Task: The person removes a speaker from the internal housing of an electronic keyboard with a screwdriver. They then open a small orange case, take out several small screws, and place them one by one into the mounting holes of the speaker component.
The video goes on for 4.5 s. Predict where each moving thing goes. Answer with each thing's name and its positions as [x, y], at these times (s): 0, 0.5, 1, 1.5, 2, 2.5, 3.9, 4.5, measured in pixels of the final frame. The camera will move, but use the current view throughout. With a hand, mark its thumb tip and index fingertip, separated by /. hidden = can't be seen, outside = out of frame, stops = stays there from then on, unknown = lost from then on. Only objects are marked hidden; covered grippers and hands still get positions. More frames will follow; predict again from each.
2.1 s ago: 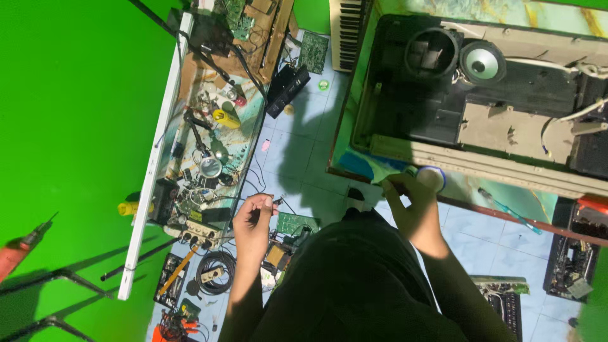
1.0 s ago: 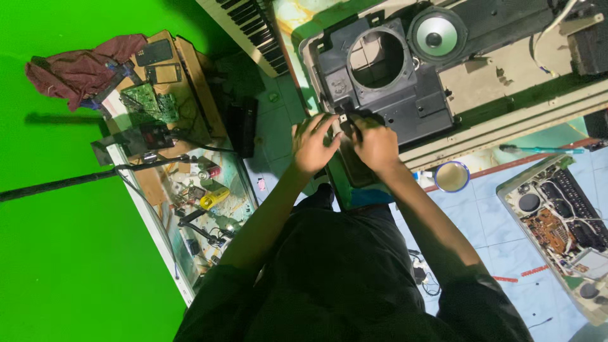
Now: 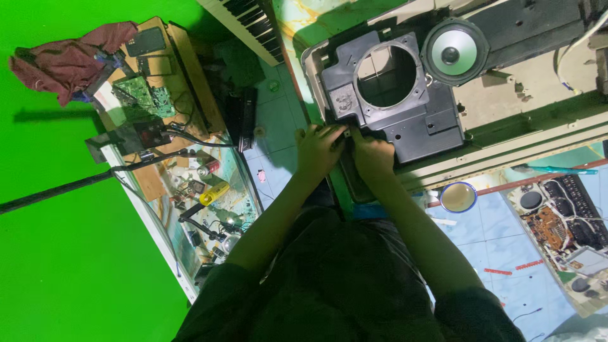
small metal screw: hidden hidden hidden hidden hidden hidden [606, 228] outside
left hand: [344, 143]/[344, 127] [349, 141]/[346, 125] [345, 144]/[346, 128] [345, 143]/[346, 128] [345, 142]/[345, 127] [338, 153]/[342, 134] [600, 237]/[600, 225] outside
right hand: [358, 147]/[355, 129] [357, 155]/[357, 144] [355, 148]/[356, 134] [356, 150]/[355, 139] [356, 150]/[357, 137] [381, 169]/[382, 161] outside outside

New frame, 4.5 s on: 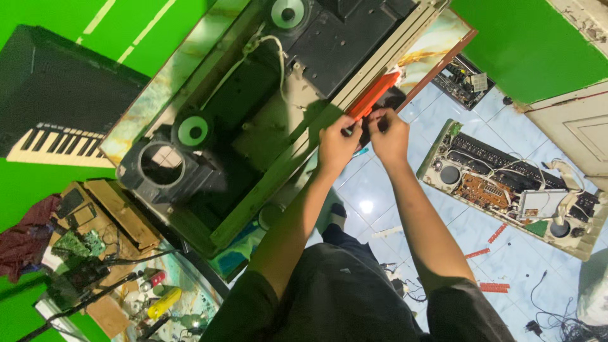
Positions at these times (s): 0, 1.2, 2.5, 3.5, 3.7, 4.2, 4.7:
left hand: [361, 123]/[355, 122] [257, 240]/[254, 232] [75, 300]/[78, 295] [45, 169]/[51, 165] [37, 161]/[45, 159] [38, 150]/[45, 148] [44, 140]/[51, 137]
right hand: [373, 119]/[374, 117] [316, 227]/[311, 214] [144, 299]/[146, 291] [90, 227]/[100, 220] [90, 219]/[98, 217] [95, 209]/[103, 209] [94, 197]/[102, 196]

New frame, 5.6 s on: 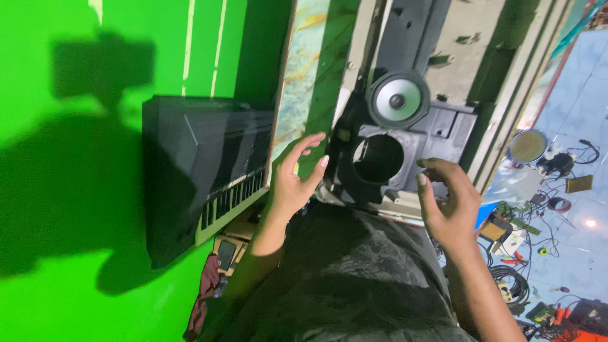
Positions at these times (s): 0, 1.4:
left hand: [327, 159]/[322, 134] [357, 144]/[349, 127]
right hand: [421, 177]/[425, 164] [400, 168]/[426, 145]

